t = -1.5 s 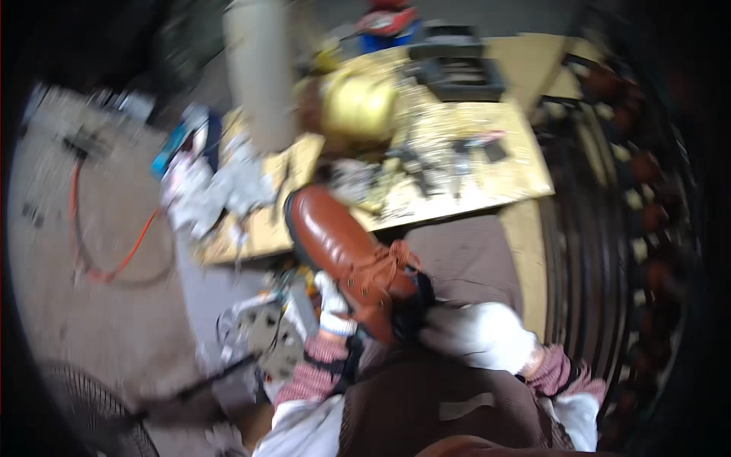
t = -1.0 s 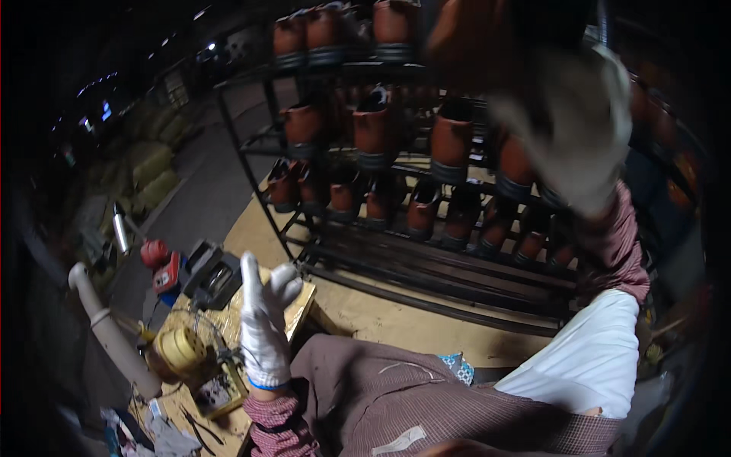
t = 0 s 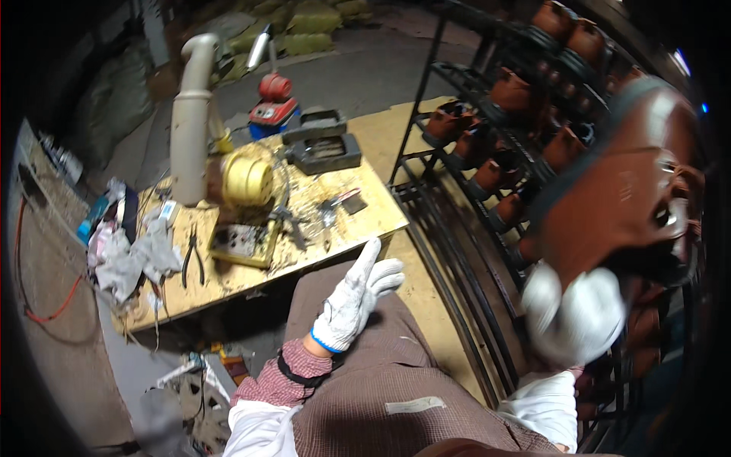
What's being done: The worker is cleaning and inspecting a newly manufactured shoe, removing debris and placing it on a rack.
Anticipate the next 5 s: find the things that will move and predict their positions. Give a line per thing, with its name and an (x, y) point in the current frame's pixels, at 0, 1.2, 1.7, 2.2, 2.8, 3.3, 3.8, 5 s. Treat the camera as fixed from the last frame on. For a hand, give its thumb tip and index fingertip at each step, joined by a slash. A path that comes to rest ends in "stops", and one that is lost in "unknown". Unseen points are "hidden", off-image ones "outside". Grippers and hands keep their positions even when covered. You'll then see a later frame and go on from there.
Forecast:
brown leather lace-up boot: (623, 189) (251, 291) (252, 290) (245, 289) (198, 259) (178, 216) (190, 260) (282, 333)
small dark-bristled brush: (328, 222) (328, 222) (328, 222) (328, 222) (328, 222) (328, 222) (328, 222) (331, 268)
left hand: (354, 272)/(374, 241) (219, 311)/(242, 284) (212, 316)/(235, 294) (209, 307)/(228, 290) (177, 260)/(157, 261) (153, 203)/(139, 223) (162, 262)/(155, 271) (239, 315)/(276, 310)
right hand: (521, 271)/(559, 267) (357, 330)/(349, 308) (363, 330)/(358, 310) (365, 329)/(359, 310) (368, 326)/(364, 309) (340, 304)/(331, 284) (322, 321)/(323, 314) (347, 274)/(343, 267)

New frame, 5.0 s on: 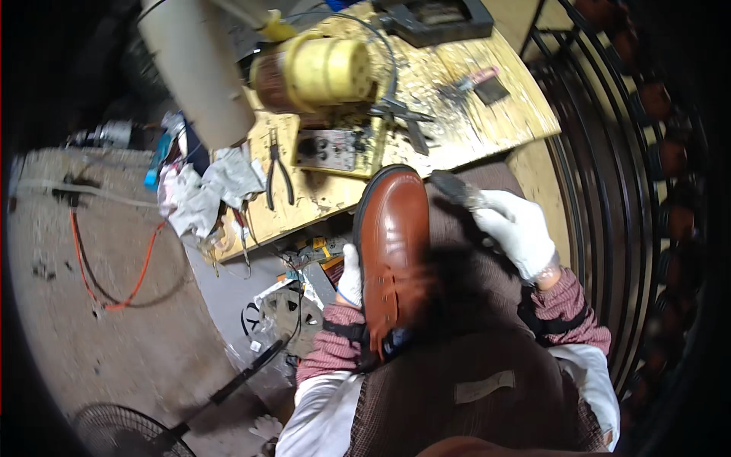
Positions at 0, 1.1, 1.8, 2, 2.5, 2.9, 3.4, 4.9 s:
small dark-bristled brush: (463, 193) (452, 190) (464, 202) (451, 183) (450, 13) (461, 81) (463, 193) (464, 201)
right hand: (485, 209)/(478, 193) (465, 206)/(461, 210) (469, 217)/(467, 215) (458, 195)/(463, 206) (467, 30)/(476, 32) (480, 10)/(489, 31) (474, 206)/(476, 219) (471, 203)/(473, 233)

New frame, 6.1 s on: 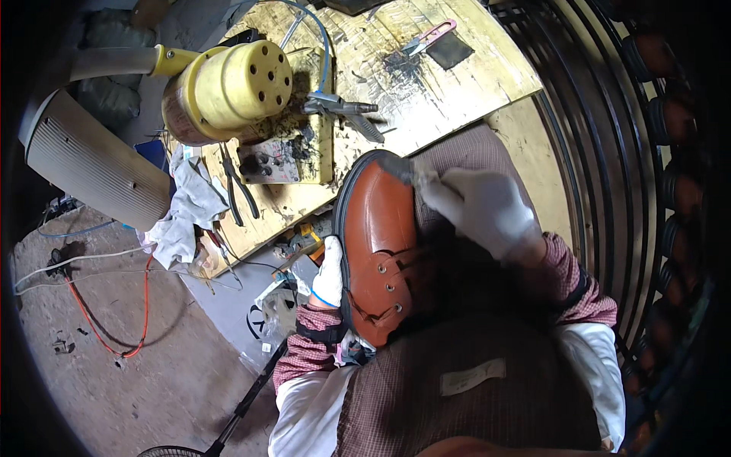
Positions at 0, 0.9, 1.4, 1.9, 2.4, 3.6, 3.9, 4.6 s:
brown leather lace-up boot: (377, 246) (470, 173) hidden hidden hidden hidden hidden hidden
brown leather lace-up boot: hidden hidden hidden hidden (345, 257) (306, 215) (292, 214) (172, 199)
small dark-bristled brush: (413, 174) hidden hidden hidden (388, 98) stops
left hand: (322, 236)/(368, 230) (301, 190)/(437, 83) unknown
right hand: (426, 189)/(448, 197) (513, 334)/(513, 308) unknown

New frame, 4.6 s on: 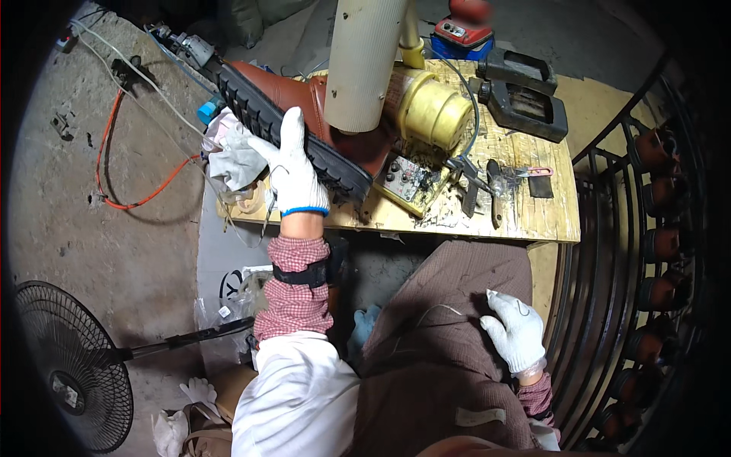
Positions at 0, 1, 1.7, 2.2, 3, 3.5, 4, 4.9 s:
brown leather lace-up boot: (311, 126) (381, 251) (370, 226) (407, 281) (398, 281) (405, 281) (411, 285) (360, 227)
small dark-bristled brush: (496, 190) (497, 182) (537, 216) (472, 236) (476, 232) (469, 246) (467, 250) (521, 246)
left hand: (291, 121)/(250, 136) (334, 254)/(364, 236) (319, 222)/(374, 216) (387, 246)/(416, 262) (390, 261)/(406, 262) (384, 248)/(410, 263) (393, 257)/(411, 270) (315, 218)/(355, 217)
right hand: (484, 320)/(493, 298) (490, 211)/(513, 176) (536, 256)/(528, 229) (476, 261)/(475, 249) (478, 255)/(475, 249) (478, 263)/(470, 265) (468, 278)/(467, 267) (527, 270)/(515, 273)

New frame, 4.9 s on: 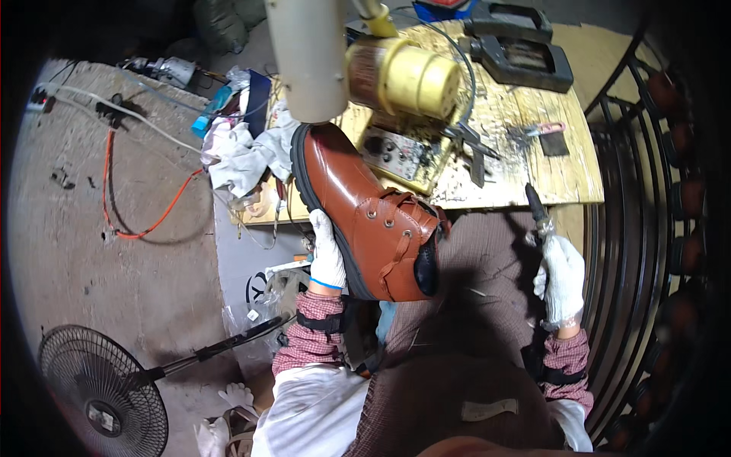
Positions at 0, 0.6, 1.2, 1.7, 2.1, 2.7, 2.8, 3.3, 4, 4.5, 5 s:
brown leather lace-up boot: (365, 217) (424, 263) stops
small dark-bristled brush: (539, 215) (503, 227) (483, 205) (472, 216) (475, 194) (464, 200) (468, 221) (475, 196) (470, 223) (473, 194) (467, 217)
left hand: (316, 216)/(360, 206) (399, 262)/(407, 244) (393, 244)/(410, 248) (392, 248)/(407, 250) (394, 255)/(406, 253) (385, 250)/(394, 248) (388, 247)/(402, 249) (391, 257)/(403, 254) (393, 257)/(403, 250) (391, 259)/(404, 255) (395, 256)/(409, 254)
right hand: (548, 241)/(536, 245) (511, 251)/(506, 244) (482, 240)/(487, 234) (475, 247)/(479, 239) (478, 236)/(478, 227) (465, 237)/(466, 226) (467, 250)/(475, 244) (479, 232)/(484, 230) (475, 243)/(486, 259) (476, 240)/(487, 250) (480, 258)/(486, 257)

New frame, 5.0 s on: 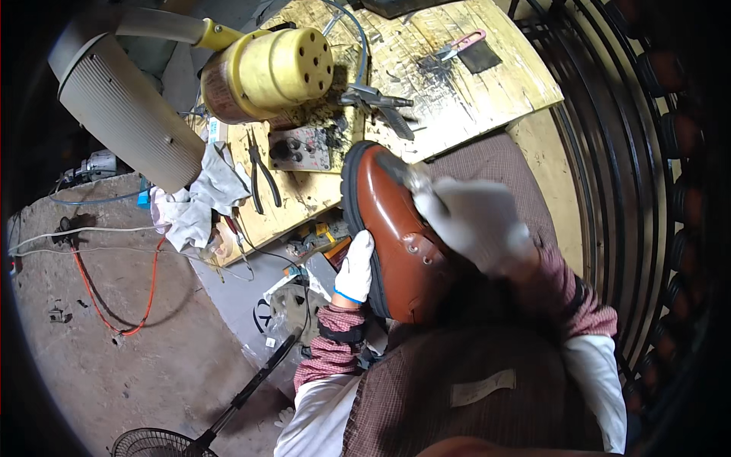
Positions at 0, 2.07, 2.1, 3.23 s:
small dark-bristled brush: (410, 177) (421, 194) (418, 190) (434, 205)
left hand: (363, 238)/(379, 228) (368, 223)/(398, 219) (366, 224)/(395, 219) (351, 241)/(383, 226)

